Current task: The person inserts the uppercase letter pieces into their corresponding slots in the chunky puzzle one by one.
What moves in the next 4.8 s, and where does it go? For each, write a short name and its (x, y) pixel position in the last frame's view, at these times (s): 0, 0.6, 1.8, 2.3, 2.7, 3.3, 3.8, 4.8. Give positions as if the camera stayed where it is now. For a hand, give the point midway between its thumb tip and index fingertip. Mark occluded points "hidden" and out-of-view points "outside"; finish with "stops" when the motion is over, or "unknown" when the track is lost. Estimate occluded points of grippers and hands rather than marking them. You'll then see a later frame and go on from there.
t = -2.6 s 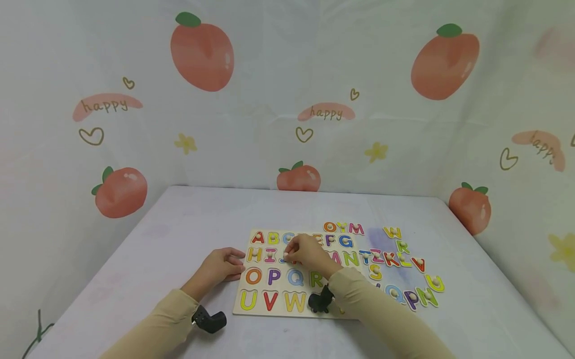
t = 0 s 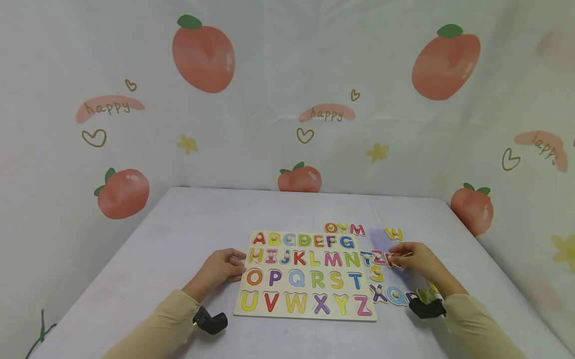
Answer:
red letter K piece: (392, 260) (393, 260) (330, 237) (303, 250) (298, 256) stops
right hand: (389, 258) (389, 262) (325, 238) (297, 250) (292, 257) (293, 260) (293, 257) (377, 234)

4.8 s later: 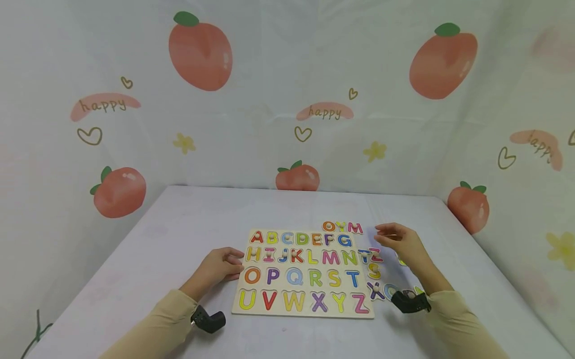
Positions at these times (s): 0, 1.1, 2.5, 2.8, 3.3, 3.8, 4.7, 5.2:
yellow letter L piece: (402, 261) (402, 261) (399, 254) (381, 244) (334, 244) (312, 255) stops
right hand: (375, 232) (421, 252) (394, 255) (375, 245) (330, 244) (308, 255) (306, 260) (316, 247)

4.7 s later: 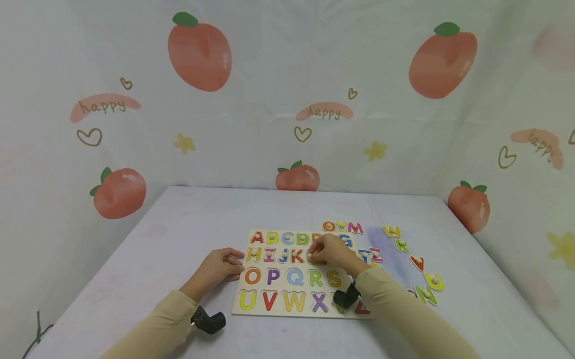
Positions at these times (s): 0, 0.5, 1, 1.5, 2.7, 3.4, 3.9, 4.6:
pink letter M piece: (354, 227) (354, 227) (354, 227) (354, 227) (356, 226) (348, 224) (334, 245) (330, 257)
right hand: (307, 260) (317, 248) (351, 222) (357, 217) (354, 226) (346, 224) (332, 249) (327, 257)

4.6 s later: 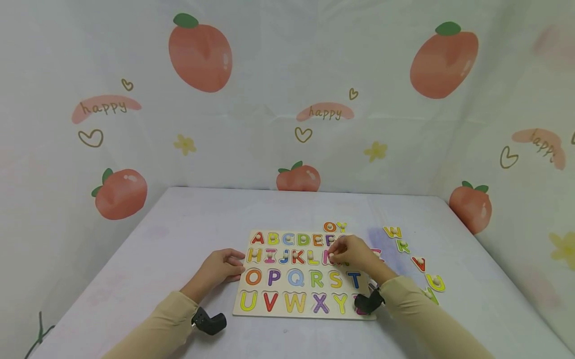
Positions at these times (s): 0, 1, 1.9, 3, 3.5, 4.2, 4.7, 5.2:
green letter N piece: (431, 296) (431, 296) (431, 296) (431, 296) (428, 295) (410, 268) (372, 251) (353, 254)
right hand: (328, 258) (332, 252) (393, 231) (424, 288) (424, 297) (408, 273) (369, 253) (351, 254)

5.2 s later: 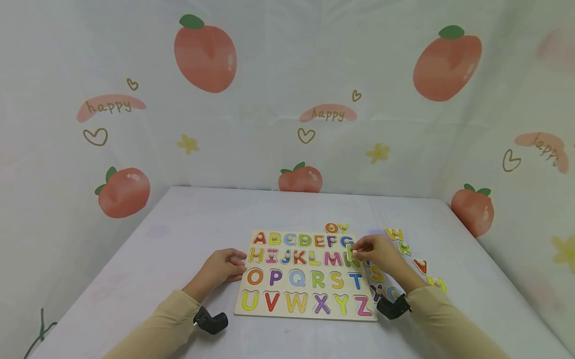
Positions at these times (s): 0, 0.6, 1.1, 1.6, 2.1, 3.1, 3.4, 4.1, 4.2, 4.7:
orange letter O piece: (332, 228) (332, 228) (332, 228) (332, 228) (332, 228) (332, 228) (332, 228) (331, 228) (331, 227) (317, 220)
right hand: (352, 255) (349, 261) (349, 262) (349, 262) (361, 249) (329, 222) (329, 224) (328, 228) (328, 227) (313, 222)

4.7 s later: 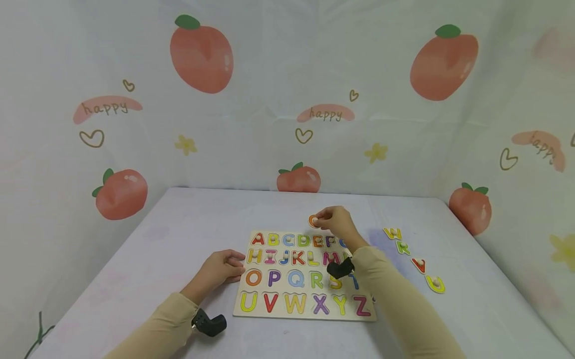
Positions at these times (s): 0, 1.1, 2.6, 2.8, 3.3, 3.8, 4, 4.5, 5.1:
orange letter O piece: (315, 220) (254, 277) stops
right hand: (311, 222) (249, 280) (288, 250) (315, 241) (369, 237) (407, 238) (419, 239) (412, 263) (410, 300)

